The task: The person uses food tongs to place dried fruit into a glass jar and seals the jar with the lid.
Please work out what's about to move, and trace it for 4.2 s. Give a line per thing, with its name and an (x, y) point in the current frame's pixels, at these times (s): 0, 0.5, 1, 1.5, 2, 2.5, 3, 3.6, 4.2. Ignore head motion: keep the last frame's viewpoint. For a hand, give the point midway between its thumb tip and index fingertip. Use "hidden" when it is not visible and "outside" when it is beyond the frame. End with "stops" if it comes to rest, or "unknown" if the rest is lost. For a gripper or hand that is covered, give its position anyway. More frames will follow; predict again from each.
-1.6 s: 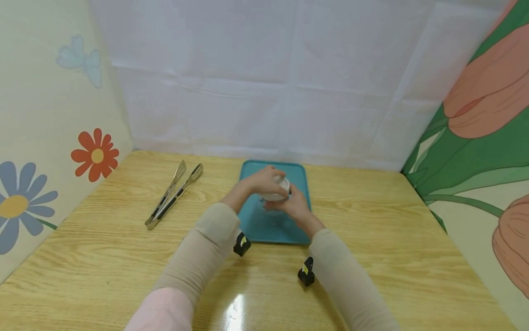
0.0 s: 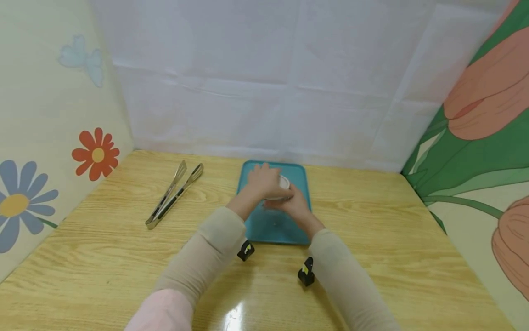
clear glass jar: (274, 203) (273, 204) (272, 205) (271, 206) (270, 207) (270, 207) (271, 208) (271, 209) (295, 192)
white round jar lid: (278, 187) (277, 188) (274, 191) (273, 192) (273, 192) (271, 194) (271, 194) (272, 195) (298, 180)
left hand: (276, 184) (271, 191) (271, 192) (273, 191) (273, 186) (273, 189) (275, 193) (277, 196) (256, 158)
right hand: (261, 190) (263, 193) (261, 193) (261, 194) (259, 197) (259, 197) (260, 198) (261, 197) (286, 186)

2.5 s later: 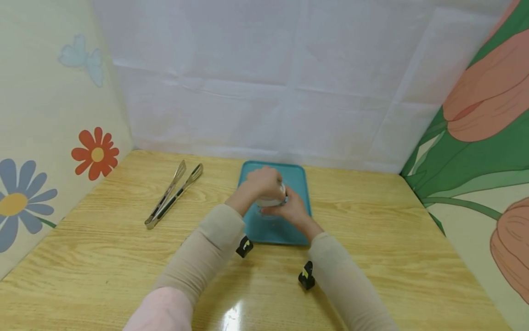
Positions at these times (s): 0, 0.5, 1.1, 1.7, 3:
clear glass jar: (269, 208) (270, 209) (270, 209) (295, 192) (344, 205)
white round jar lid: (271, 194) (271, 195) (271, 196) (298, 180) (349, 193)
left hand: (273, 189) (275, 194) (276, 197) (256, 159) unknown
right hand: (258, 197) (260, 198) (261, 198) (286, 186) (337, 198)

